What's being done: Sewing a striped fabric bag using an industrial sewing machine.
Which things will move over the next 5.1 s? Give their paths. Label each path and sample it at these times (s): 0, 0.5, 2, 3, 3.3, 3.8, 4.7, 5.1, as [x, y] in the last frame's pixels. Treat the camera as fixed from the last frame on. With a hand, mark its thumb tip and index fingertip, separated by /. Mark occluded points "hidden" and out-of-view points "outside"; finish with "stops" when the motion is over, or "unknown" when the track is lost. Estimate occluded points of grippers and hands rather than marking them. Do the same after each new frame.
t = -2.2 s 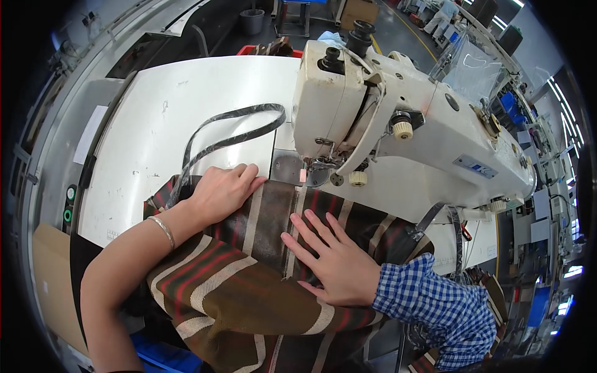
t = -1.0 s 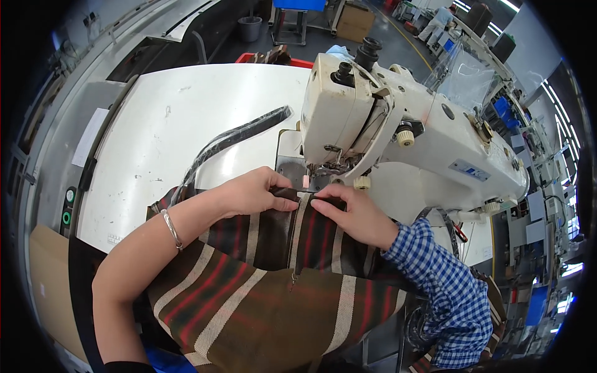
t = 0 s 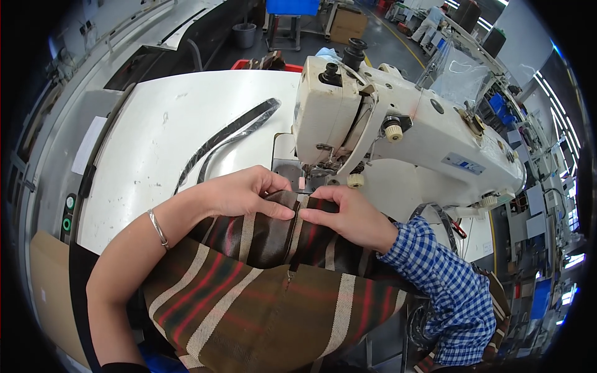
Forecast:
brown striped fabric bag with straps: [277, 280] [278, 277] [281, 252] [286, 277] [285, 276] [249, 251] [253, 247] [253, 248]
left hand: [294, 218]/[288, 215] [296, 216]/[287, 211] [300, 214]/[291, 200] [292, 289]/[297, 245] [291, 268]/[300, 238] [311, 245]/[311, 215] [313, 235]/[313, 210] [312, 234]/[310, 209]
right hand: [301, 214]/[302, 207] [301, 211]/[307, 209] [298, 195]/[301, 195] [297, 208]/[305, 206] [299, 204]/[309, 203] [312, 196]/[312, 195] [315, 192]/[320, 190] [314, 190]/[319, 190]

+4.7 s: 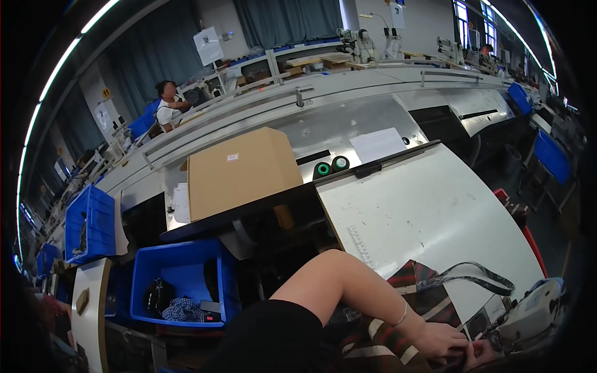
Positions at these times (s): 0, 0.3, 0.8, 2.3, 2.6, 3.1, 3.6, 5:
brown striped fabric bag with straps: [403, 334] [402, 335] [401, 365] [420, 369] [418, 366] [421, 364] [413, 366] [415, 367]
left hand: [436, 367]/[455, 354] [437, 366]/[455, 353] [434, 359]/[456, 347] [445, 351]/[469, 336] [447, 352]/[469, 339] [444, 354]/[467, 343] [443, 356]/[460, 345] [449, 357]/[463, 346]
right hand: [468, 346]/[469, 347] [469, 344]/[469, 347] [462, 341]/[465, 344] [470, 363]/[474, 342] [464, 366]/[464, 364] outside/[461, 371] outside/[454, 366] outside/[458, 372]

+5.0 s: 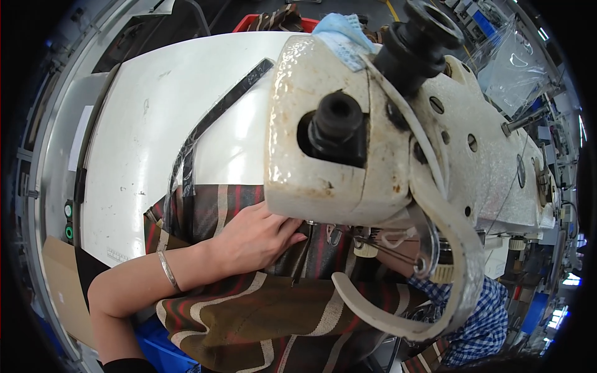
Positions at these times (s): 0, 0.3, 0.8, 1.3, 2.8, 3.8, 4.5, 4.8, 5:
brown striped fabric bag with straps: [280, 280] [281, 279] [280, 281] [282, 279] [287, 273] [289, 292] [285, 292] [286, 285] [291, 281]
left hand: [301, 240]/[305, 213] [299, 242]/[305, 213] [299, 239]/[300, 214] [300, 240]/[300, 216] [300, 232]/[300, 210] [288, 282]/[310, 242] [252, 326]/[266, 315] [265, 327]/[280, 312] [269, 313]/[280, 298]
right hand: [345, 226]/[350, 217] [349, 227]/[352, 217] [358, 232]/[358, 220] [379, 222]/[376, 211] [363, 225]/[354, 206] [372, 315]/[363, 259] [318, 324]/[316, 303] [325, 305]/[321, 281] [320, 301]/[315, 283]

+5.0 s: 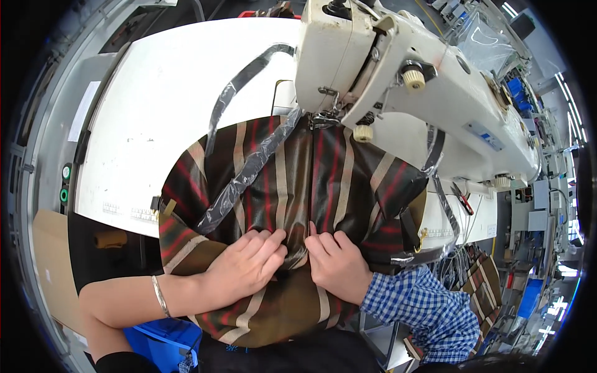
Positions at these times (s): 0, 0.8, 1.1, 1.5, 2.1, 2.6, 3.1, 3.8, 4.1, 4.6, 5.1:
brown striped fabric bag with straps: [291, 228] [295, 241] [292, 227] [288, 230] [293, 232] [305, 219] [260, 226] [263, 218] [280, 234] [290, 238] [279, 241]
left hand: [268, 266]/[280, 246] [226, 223]/[243, 213] [226, 240]/[246, 226] [251, 250]/[262, 234] [267, 261]/[282, 230] [292, 271]/[289, 256] [222, 270]/[232, 256] [248, 265]/[250, 257] [237, 286]/[270, 275] [249, 277]/[255, 264] [253, 255]/[263, 224]
right hand: [320, 251]/[315, 229] [349, 255]/[333, 233] [312, 283]/[307, 227] [300, 277]/[298, 242] [327, 254]/[325, 239] [346, 243]/[340, 231] [293, 280]/[300, 208] [308, 266]/[277, 229] [325, 275]/[310, 267] [335, 265]/[317, 244] [322, 274]/[295, 241]

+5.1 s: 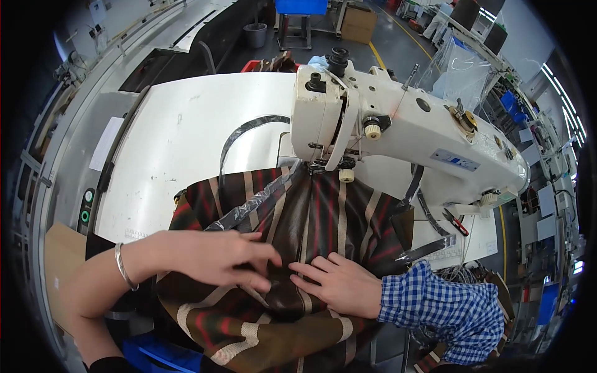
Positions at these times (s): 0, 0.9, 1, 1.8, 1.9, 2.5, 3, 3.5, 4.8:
brown striped fabric bag with straps: [286, 266] [293, 251] [290, 252] [293, 254] [296, 255] [293, 259] [286, 260] [289, 260] [292, 258]
left hand: [264, 275]/[273, 250] [271, 261]/[283, 225] [270, 271]/[284, 239] [263, 300]/[279, 289] [262, 301]/[278, 290] [304, 238]/[310, 236] [302, 237]/[304, 238] [306, 220]/[308, 222] [287, 263]/[302, 231]
right hand: [326, 297]/[301, 268] [326, 302]/[303, 281] [327, 305]/[304, 282] [330, 302]/[312, 276] [333, 308]/[313, 285] [331, 311]/[323, 294] [321, 271]/[316, 263] [313, 269]/[319, 254] [313, 283]/[308, 249]

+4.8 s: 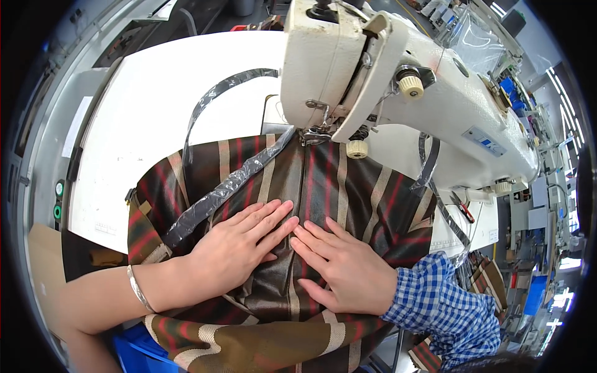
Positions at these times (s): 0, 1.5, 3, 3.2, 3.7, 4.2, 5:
brown striped fabric bag with straps: [280, 250] [288, 235] [284, 250] [284, 248] [285, 246] [293, 229] [285, 228]
left hand: [274, 255]/[292, 217] [290, 222]/[300, 184] [276, 253]/[300, 219] [275, 251]/[298, 219] [291, 229]/[308, 189] [291, 227]/[301, 192] [285, 239]/[302, 209]
right hand: [306, 280]/[300, 239] [330, 285]/[296, 243] [304, 308]/[307, 246] [306, 309]/[301, 250] [310, 283]/[298, 255] [304, 276]/[293, 252] [301, 279]/[298, 255]

